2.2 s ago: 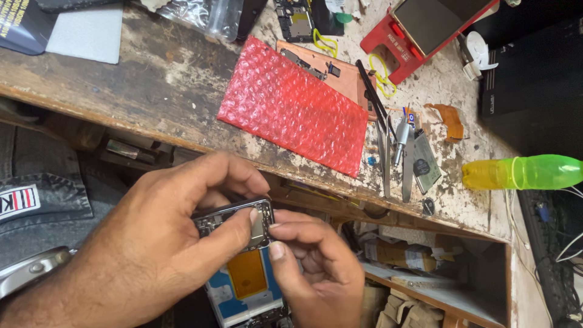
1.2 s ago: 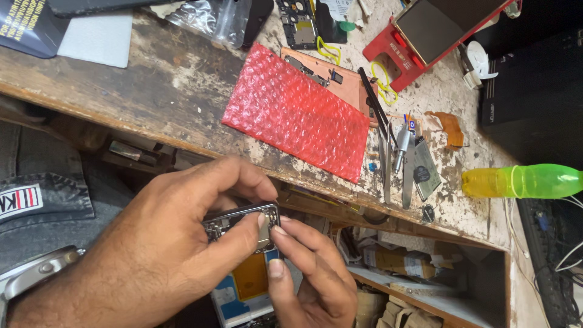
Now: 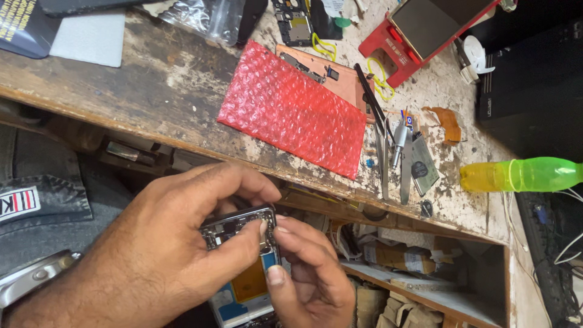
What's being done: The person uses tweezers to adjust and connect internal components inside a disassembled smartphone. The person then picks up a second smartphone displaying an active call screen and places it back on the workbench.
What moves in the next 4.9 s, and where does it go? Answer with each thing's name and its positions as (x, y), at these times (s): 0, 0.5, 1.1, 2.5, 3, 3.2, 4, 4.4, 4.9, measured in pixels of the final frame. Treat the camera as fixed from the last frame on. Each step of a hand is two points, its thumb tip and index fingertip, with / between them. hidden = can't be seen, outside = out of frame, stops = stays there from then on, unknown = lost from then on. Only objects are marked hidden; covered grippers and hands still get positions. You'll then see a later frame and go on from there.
disassembled smartphone: (247, 272) (252, 271) (252, 269) (264, 187) (300, 168) (301, 164) (298, 169) (299, 167) (297, 171)
silver curved tweezers: (383, 161) (383, 161) (383, 161) (390, 150) (380, 168) (392, 164) (333, 170) (329, 172) (325, 170)
left hand: (262, 231)/(266, 201) (267, 227)/(269, 203) (262, 228)/(268, 199) (262, 147)/(263, 125) (303, 116)/(303, 112) (304, 115)/(304, 111) (305, 126)/(299, 125) (307, 127)/(299, 124) (305, 131)/(297, 120)
right hand: (274, 268)/(282, 234) (275, 256)/(291, 229) (273, 260)/(273, 236) (399, 170)/(413, 163) (391, 163)/(398, 153) (405, 165)/(406, 147) (333, 165)/(347, 146) (331, 167)/(338, 151) (330, 169)/(335, 153)

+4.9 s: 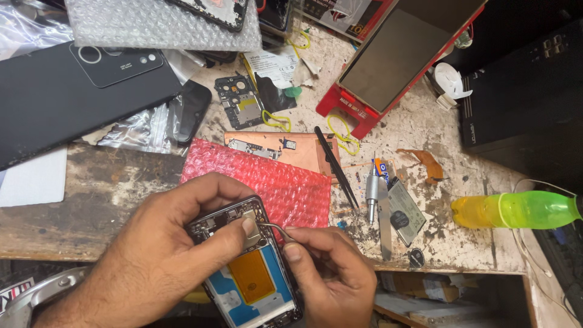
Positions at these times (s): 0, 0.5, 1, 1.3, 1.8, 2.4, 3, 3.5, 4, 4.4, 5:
silver curved tweezers: (293, 241) (293, 242) (294, 243) (304, 249) (318, 245) (279, 209) (299, 221) (291, 231) (294, 220) (296, 260) (288, 261)
left hand: (248, 229)/(247, 210) (250, 228)/(248, 210) (252, 228)/(249, 215) (250, 229)/(245, 218) (243, 219)/(245, 208) (247, 228)/(252, 216) (242, 222)/(248, 208) (244, 221)/(251, 207) (241, 223)/(247, 209) (236, 220)/(247, 191) (240, 224)/(249, 193)
right hand: (291, 249)/(294, 231) (290, 248)/(293, 232) (289, 249)/(293, 233) (294, 256)/(302, 236) (292, 248)/(310, 216) (261, 219)/(266, 185) (291, 222)/(293, 193) (277, 240)/(287, 200) (288, 227)/(296, 197) (298, 257)/(303, 234) (294, 259)/(298, 237)

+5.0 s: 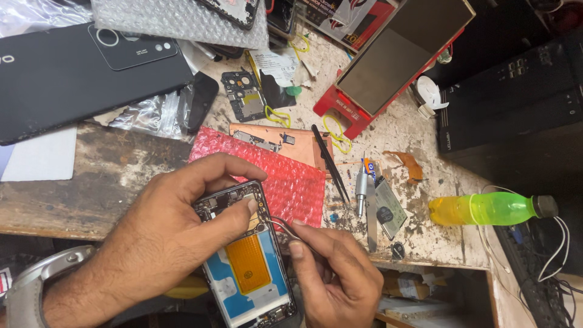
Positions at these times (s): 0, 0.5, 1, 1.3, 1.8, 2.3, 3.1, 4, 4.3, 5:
silver curved tweezers: (300, 241) (298, 237) (295, 242) (322, 238) (286, 216) (285, 210) (303, 211) (305, 229) stops
left hand: (251, 207)/(257, 180) (253, 209)/(256, 185) (254, 215)/(255, 188) (255, 212)/(255, 185) (254, 214)/(255, 188) (251, 208)/(258, 186) (253, 201)/(257, 183) (243, 209)/(248, 183) (243, 212)/(246, 189) (243, 213)/(246, 194)
right hand: (297, 244)/(301, 224) (296, 243)/(297, 225) (295, 251)/(298, 230) (303, 244)/(319, 213) (262, 223)/(277, 189) (268, 221)/(282, 190) (307, 226)/(306, 203) (270, 256)/(291, 228) (269, 258)/(289, 233) (270, 260)/(289, 235)

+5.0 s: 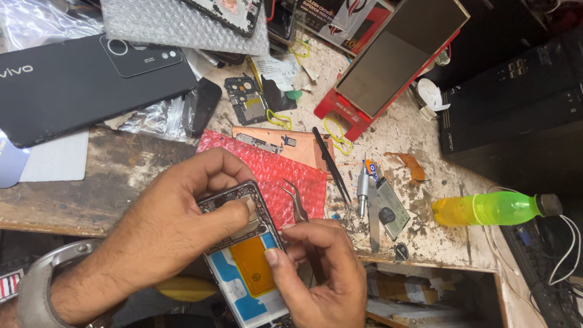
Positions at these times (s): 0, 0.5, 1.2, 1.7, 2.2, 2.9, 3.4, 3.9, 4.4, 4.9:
disassembled smartphone: (250, 261) (250, 261) (251, 257) (247, 258) (239, 247) (226, 269) (222, 271) (216, 273) stops
silver curved tweezers: (305, 226) (304, 226) (304, 224) (300, 225) (303, 221) (301, 226) (295, 213) (299, 215) (280, 231) (282, 231)
left hand: (247, 210)/(249, 192) (249, 210)/(252, 192) (251, 206)/(254, 188) (251, 207)/(252, 188) (237, 222)/(245, 181) (230, 244)/(243, 207) (226, 247)/(239, 209) (221, 248)/(237, 211) (221, 253)/(232, 213) (221, 250)/(232, 210)
right hand: (273, 255)/(291, 231) (272, 255)/(289, 231) (274, 254)/(292, 228) (271, 254)/(288, 231) (271, 240)/(300, 217) (278, 241)/(298, 211) (276, 241)/(293, 212) (277, 249)/(294, 220) (263, 242)/(281, 216) (255, 259)/(280, 218)

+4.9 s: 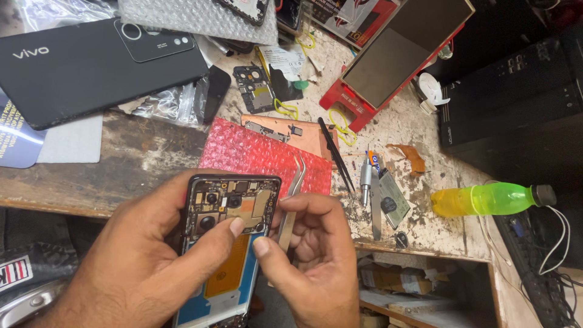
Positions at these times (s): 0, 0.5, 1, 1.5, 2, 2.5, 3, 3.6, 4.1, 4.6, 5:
disassembled smartphone: (223, 255) (223, 259) (218, 259) (190, 310) (197, 308) (195, 313) (192, 316) stops
silver curved tweezers: (289, 217) (293, 215) (301, 232) (310, 265) (315, 297) (315, 304) (313, 298) (319, 303) (311, 293) (313, 296) (313, 297)
left hand: (230, 235)/(240, 196) (231, 240)/(242, 198) (224, 233)/(231, 199) (205, 289)/(201, 247) (222, 302)/(193, 222) (223, 304)/(196, 221) (222, 307)/(195, 225) (218, 309)/(192, 225) (218, 311)/(191, 226) (220, 313)/(192, 225) (220, 312)/(193, 231)
right hand: (262, 244)/(287, 204) (268, 241)/(291, 204) (305, 240)/(307, 210) (323, 282)/(323, 256) (304, 293)/(313, 283) (296, 296)/(308, 283) (298, 294)/(308, 284) (300, 297)/(312, 289) (299, 290)/(304, 283) stops

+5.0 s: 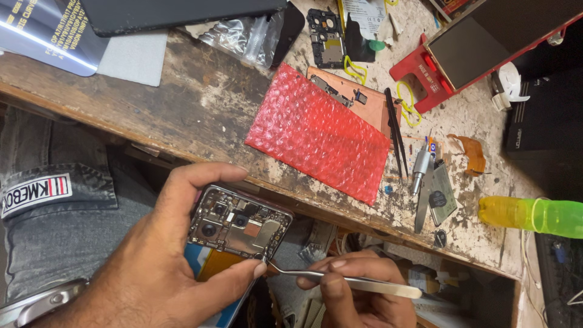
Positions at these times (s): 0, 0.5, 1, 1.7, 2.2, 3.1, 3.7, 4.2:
disassembled smartphone: (220, 267) (220, 267) (218, 268) (224, 266) (225, 257) (227, 248) stops
silver curved tweezers: (346, 280) (344, 279) (344, 284) (312, 249) (311, 232) (309, 229) (304, 232) (310, 227)
left hand: (250, 268)/(237, 178) (249, 270)/(237, 179) (249, 270)/(236, 183) (255, 269)/(241, 178) (262, 233)/(255, 152) (250, 223)/(246, 148) (251, 225)/(247, 136) (252, 233)/(249, 140)
right hand: (333, 272)/(341, 266) (333, 274)/(339, 265) (331, 276)/(340, 268) (271, 257)/(292, 202) (279, 242)/(301, 187) (272, 234)/(301, 171) (273, 233)/(307, 176) (274, 241)/(307, 172)

